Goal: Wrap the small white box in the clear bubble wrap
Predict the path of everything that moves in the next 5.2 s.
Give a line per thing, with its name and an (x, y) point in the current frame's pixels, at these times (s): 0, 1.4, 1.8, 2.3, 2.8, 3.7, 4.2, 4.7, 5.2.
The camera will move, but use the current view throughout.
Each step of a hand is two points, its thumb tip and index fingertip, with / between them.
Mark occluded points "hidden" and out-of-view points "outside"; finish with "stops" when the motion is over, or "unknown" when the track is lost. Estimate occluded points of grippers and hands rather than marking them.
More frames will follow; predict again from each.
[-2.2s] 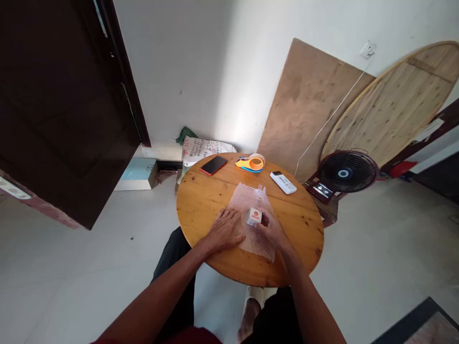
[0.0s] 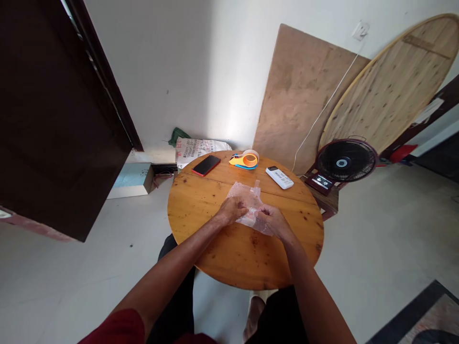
clear bubble wrap sheet: (248, 207) (244, 210) (243, 210) (246, 210) (248, 210) (252, 211) (257, 213) stops
left hand: (247, 210)/(244, 210) (234, 213)/(228, 210) (232, 211)/(225, 214) (233, 214)/(231, 200) (237, 211)/(236, 214) (245, 224)/(247, 230) (248, 226)/(248, 227) stops
right hand: (256, 213)/(258, 217) (250, 221)/(251, 222) (250, 222)/(251, 222) (251, 221)/(251, 221) (252, 221)/(249, 218) (253, 219)/(253, 217) (264, 223)/(267, 229) (267, 224)/(268, 230) (262, 222)/(265, 216)

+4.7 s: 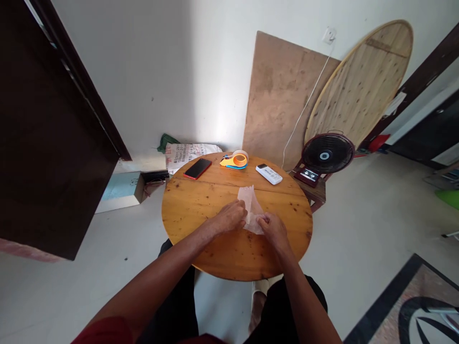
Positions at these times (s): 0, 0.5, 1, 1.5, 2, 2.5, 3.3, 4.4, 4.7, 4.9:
clear bubble wrap sheet: (251, 210) (249, 209) (247, 206) (244, 206) (244, 206) (244, 207) (244, 207) (245, 207) (244, 213) (243, 218)
left hand: (243, 221)/(242, 222) (243, 222)/(243, 224) (243, 222)/(246, 219) (244, 214)/(241, 210) (242, 217)/(243, 217) (243, 218)/(246, 211) (243, 217)/(246, 215) (241, 217)/(240, 205) (244, 216)/(240, 198) (243, 216)/(241, 213)
right hand: (260, 219)/(262, 224) (255, 217)/(258, 211) (251, 209)/(257, 197) (251, 215)/(250, 200) (251, 197)/(256, 199) (245, 193)/(246, 201) (246, 196)/(250, 198) (249, 201)/(252, 201) (248, 214)/(249, 215) (249, 218)/(246, 217)

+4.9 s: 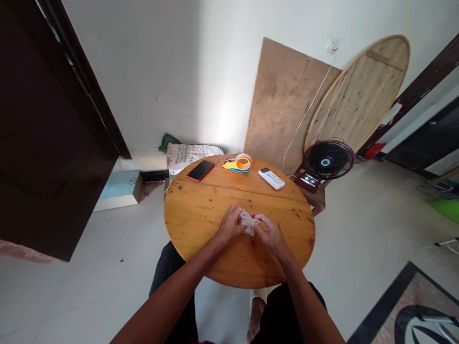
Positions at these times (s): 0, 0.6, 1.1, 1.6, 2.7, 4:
left hand: (248, 221)/(246, 217) (241, 227)/(249, 225) (240, 228)/(249, 227) (239, 236)/(250, 228) (246, 215)/(245, 220) (245, 223)/(244, 220)
right hand: (254, 224)/(252, 223) (256, 228)/(250, 225) (258, 233)/(250, 229) (255, 240)/(248, 233) (250, 227)/(253, 212) (247, 227)/(254, 209)

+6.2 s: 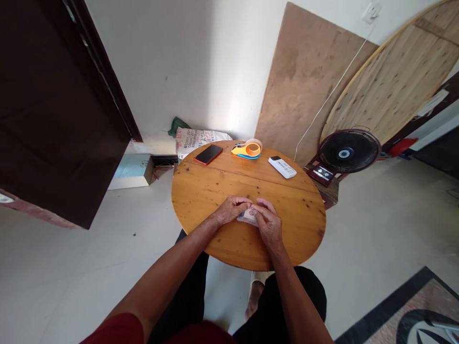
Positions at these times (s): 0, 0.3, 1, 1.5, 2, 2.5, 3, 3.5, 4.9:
left hand: (252, 206)/(255, 207) (252, 205)/(254, 206) (252, 205)/(253, 200) (248, 205)/(255, 208) (245, 203)/(250, 204) (245, 208)/(249, 195) (245, 209)/(249, 196) (245, 207)/(249, 199) (250, 211)/(243, 213)
right hand: (257, 211)/(251, 207) (253, 219)/(251, 208) (254, 218)/(251, 209) (253, 218)/(255, 212) (260, 218)/(260, 204) (255, 219)/(251, 209) (270, 217)/(267, 214) (268, 215)/(267, 214) (260, 195)/(259, 197)

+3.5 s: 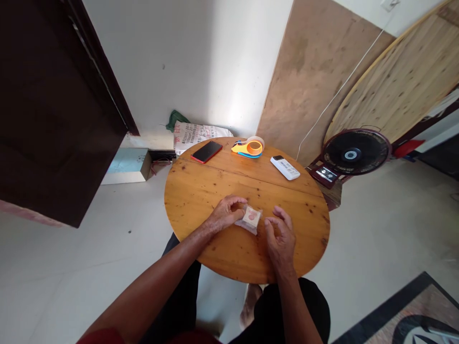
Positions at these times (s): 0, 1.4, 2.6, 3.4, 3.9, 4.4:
clear bubble wrap sheet: (250, 220) (252, 218) (250, 219) (250, 219) (252, 217) (256, 205)
left hand: (243, 212)/(248, 203) (248, 217)/(241, 218) (245, 217)/(240, 218) (243, 217)/(241, 219) (250, 218)/(240, 218) (246, 211)/(240, 214)
right hand: (268, 222)/(267, 221) (260, 199)/(258, 201) (271, 226)/(268, 220) (255, 216)/(255, 210) (263, 201)/(258, 203) (279, 173)/(275, 177)

